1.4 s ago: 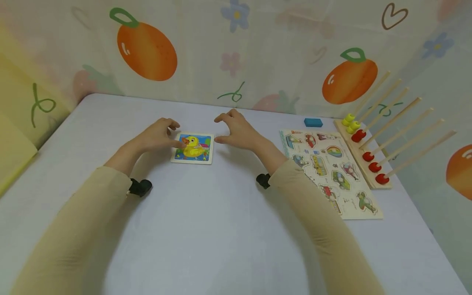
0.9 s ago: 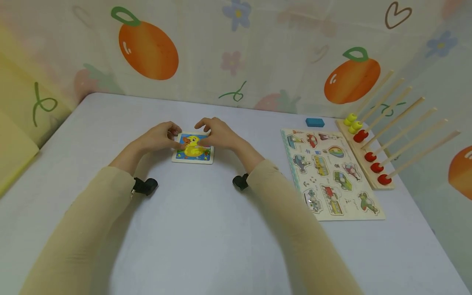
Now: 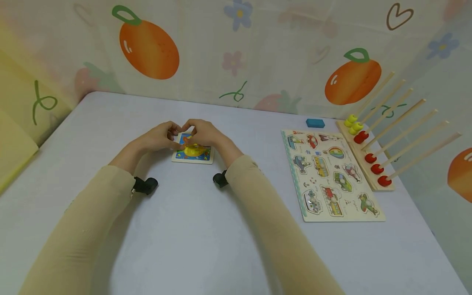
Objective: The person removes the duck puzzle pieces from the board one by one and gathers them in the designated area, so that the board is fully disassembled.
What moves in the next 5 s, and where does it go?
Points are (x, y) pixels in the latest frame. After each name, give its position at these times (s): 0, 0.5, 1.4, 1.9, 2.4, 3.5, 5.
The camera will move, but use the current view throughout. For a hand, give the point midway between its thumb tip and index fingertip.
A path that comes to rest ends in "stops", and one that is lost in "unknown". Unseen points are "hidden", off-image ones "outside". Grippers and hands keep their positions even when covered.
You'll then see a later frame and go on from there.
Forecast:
right hand: (181, 137) (181, 138) (180, 138) (181, 138) (185, 138) (185, 133) (189, 130)

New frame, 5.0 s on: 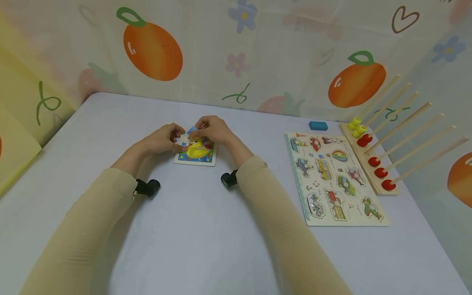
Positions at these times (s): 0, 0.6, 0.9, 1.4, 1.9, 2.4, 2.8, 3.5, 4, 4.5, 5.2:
blue puzzle piece with orange duck beak: (193, 134) (228, 126) (237, 125) (238, 127) stops
right hand: (191, 132) (223, 123) (232, 122) (234, 126) (233, 127) (232, 129) (231, 129) (233, 111) (215, 117) (193, 131) (191, 142)

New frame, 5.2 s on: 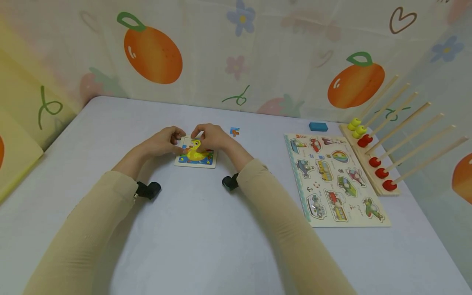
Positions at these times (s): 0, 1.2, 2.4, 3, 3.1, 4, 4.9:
puzzle piece with yellow duck head: (196, 143) (197, 143) (196, 143) (196, 141) (197, 140) (232, 126) (249, 130)
right hand: (191, 144) (191, 145) (193, 142) (195, 137) (196, 135) (231, 121) (247, 127)

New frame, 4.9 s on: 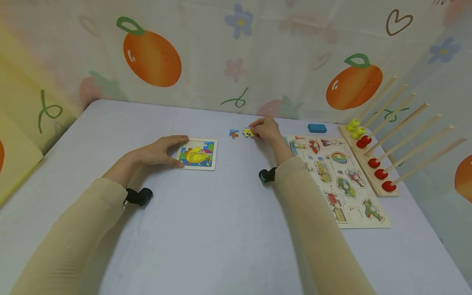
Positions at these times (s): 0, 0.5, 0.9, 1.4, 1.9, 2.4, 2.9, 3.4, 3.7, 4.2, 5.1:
right hand: (246, 129) (245, 132) (246, 133) (246, 132) (235, 125) (212, 138) (204, 144) (203, 146) stops

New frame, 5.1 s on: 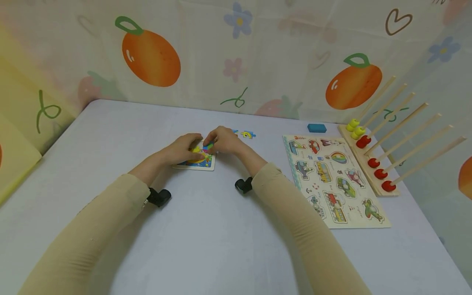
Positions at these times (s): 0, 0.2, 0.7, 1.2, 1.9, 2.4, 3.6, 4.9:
blue and green corner puzzle piece: (209, 147) (209, 147) (208, 143) (209, 141) (230, 131) (253, 127) (261, 136) (261, 138)
right hand: (202, 149) (202, 147) (203, 142) (205, 137) (224, 127) (248, 124) (258, 135) (259, 135)

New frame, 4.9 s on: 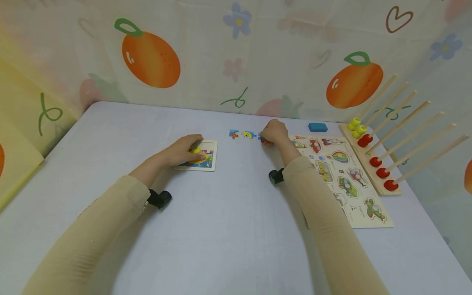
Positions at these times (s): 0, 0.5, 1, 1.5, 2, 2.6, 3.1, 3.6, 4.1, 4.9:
left hand: (200, 147) (193, 141) (183, 146) (182, 150) stops
right hand: (259, 135) (253, 123) (233, 126) (212, 133) (195, 139) (185, 148) (188, 153) stops

